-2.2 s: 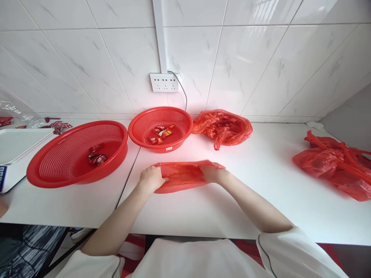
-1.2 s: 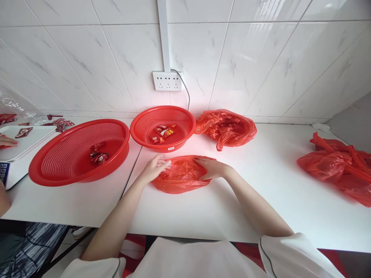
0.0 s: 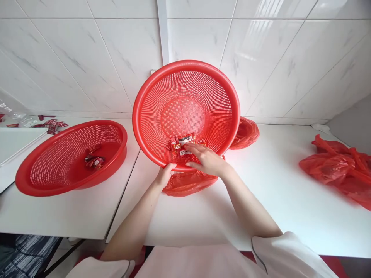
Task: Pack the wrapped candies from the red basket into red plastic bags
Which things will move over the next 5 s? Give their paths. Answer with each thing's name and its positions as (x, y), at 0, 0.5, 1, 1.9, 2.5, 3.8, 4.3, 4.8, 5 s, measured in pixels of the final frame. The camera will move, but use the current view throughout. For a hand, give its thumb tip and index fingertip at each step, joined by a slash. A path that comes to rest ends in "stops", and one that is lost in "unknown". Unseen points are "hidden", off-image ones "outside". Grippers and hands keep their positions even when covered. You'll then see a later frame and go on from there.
red plastic basket with white sticker: (186, 115) (173, 116) (167, 112) (160, 109) (171, 110) (181, 115) (182, 119) (175, 115) (179, 115)
candy with white label: (185, 153) (187, 160) (187, 178) stops
small red and gold candy: hidden hidden hidden hidden hidden (182, 148) (185, 160) (192, 161) hidden
left hand: (176, 164)/(180, 159) (171, 160)/(176, 155) (170, 159)/(174, 154) (165, 158)/(169, 152) (170, 160)/(173, 156) (173, 161)/(176, 157) (174, 162)/(178, 158) (170, 160)/(174, 156) (173, 161)/(176, 156)
right hand: (188, 164)/(184, 148) (191, 162)/(183, 159) (189, 161)/(185, 163) (195, 160)/(190, 162) (201, 148)/(196, 148) (193, 152)/(189, 150) (184, 164)/(179, 160) (194, 156)/(192, 158) (194, 149)/(193, 152)

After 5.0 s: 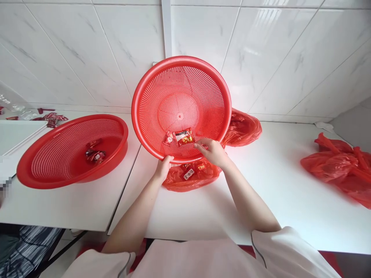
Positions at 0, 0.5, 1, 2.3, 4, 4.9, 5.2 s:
red plastic basket with white sticker: (181, 110) (198, 118) (176, 105) (178, 111) (171, 110) (79, 88) (46, 95)
red and white wrapped candy: (169, 138) (181, 155) (187, 155) (185, 171) (185, 171) hidden hidden
large red, white and gold candy packet: (184, 137) (184, 137) (184, 137) (187, 148) hidden (193, 173) (193, 173)
left hand: (174, 157)/(177, 151) (178, 161)/(182, 157) (169, 155)/(172, 151) (168, 155)/(171, 153) (165, 153)/(169, 152) (64, 191)/(58, 167) (33, 204)/(26, 180)
right hand: (196, 144)/(194, 148) (184, 164)/(176, 155) (190, 154)/(185, 150) (193, 148)/(191, 151) (195, 165)/(195, 164) unknown

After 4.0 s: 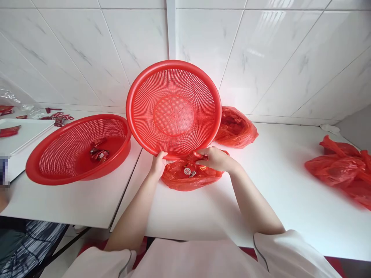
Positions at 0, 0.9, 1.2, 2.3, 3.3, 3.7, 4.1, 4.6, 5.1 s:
red plastic basket with white sticker: (174, 110) (92, 88) (64, 94) (81, 155) (77, 143) stops
red plastic basket: (81, 149) hidden hidden (174, 128) (174, 124) stops
left hand: (167, 153)/(171, 151) (72, 186)/(67, 163) (44, 197)/(38, 175) (90, 179)/(100, 172) (156, 172)/(153, 166) (169, 180)/(163, 168) (168, 177)/(165, 181) (168, 173)/(161, 168) (159, 169)/(159, 168)

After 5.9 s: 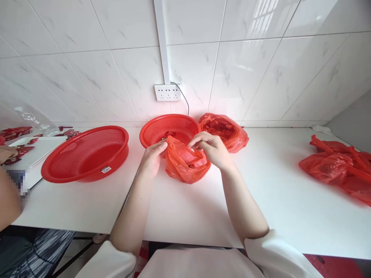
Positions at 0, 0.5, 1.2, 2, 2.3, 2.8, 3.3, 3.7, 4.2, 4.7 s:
red plastic bag: (187, 162) (189, 160) (186, 164) (178, 155) (181, 166) (180, 161) (177, 161) (177, 156) (172, 152) (189, 156)
left hand: (166, 144)/(171, 142) (188, 152)/(190, 138) (199, 169)/(205, 158) (178, 137)/(184, 138) (185, 162)/(193, 156) (182, 145)/(185, 142) (183, 150)/(188, 144) (177, 140)/(185, 139) (155, 134)/(164, 132) (163, 147)/(159, 161)
right hand: (198, 143)/(191, 145) (196, 137)/(199, 142) (188, 149)/(174, 144) (187, 141)/(186, 138) (190, 135)/(183, 139) (184, 151)/(181, 153) (192, 143)/(194, 145) (200, 131)/(196, 130) (215, 121)/(217, 140) (253, 120)/(252, 143)

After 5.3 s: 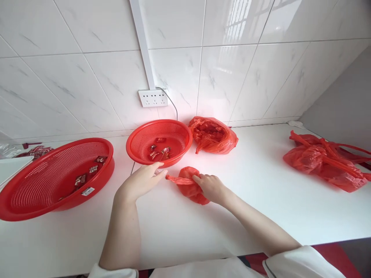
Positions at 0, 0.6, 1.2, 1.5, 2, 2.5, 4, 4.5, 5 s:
red plastic bag: (192, 185) (303, 169) stops
red plastic bag: hidden hidden (220, 134) (225, 134) (238, 137) (195, 168) (192, 154) (195, 185) (181, 186)
left hand: (165, 170)/(165, 170) (168, 171)/(167, 164) (170, 173)/(170, 167) (170, 171)/(169, 166) (175, 168)/(175, 162) (199, 181)/(200, 169) (164, 161)/(158, 141) (180, 181)/(178, 160) (191, 212)/(203, 201)
right hand: (203, 188)/(194, 178) (255, 144)/(251, 143) (216, 137)/(217, 139) (227, 132)/(224, 134) (242, 134)/(242, 144) (223, 160)/(227, 162) (234, 145)/(225, 130) unknown

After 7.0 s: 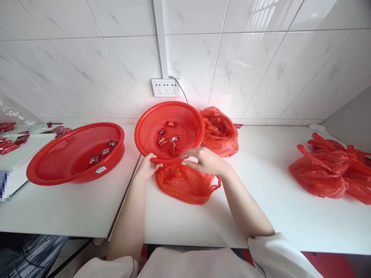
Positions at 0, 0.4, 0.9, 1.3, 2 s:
red plastic basket: (169, 132) (163, 120) (175, 112) (176, 119) (169, 118)
pink wrapped candy: hidden (179, 138) (190, 139) (190, 154) (187, 168)
left hand: (158, 156)/(160, 157) (164, 157)/(167, 153) (172, 161)/(171, 157) (170, 160)/(171, 157) (168, 158)/(170, 155)
right hand: (186, 163)/(179, 160) (194, 159)/(187, 157) (192, 149)/(189, 140) (189, 168)/(186, 158) (188, 161)/(182, 156)

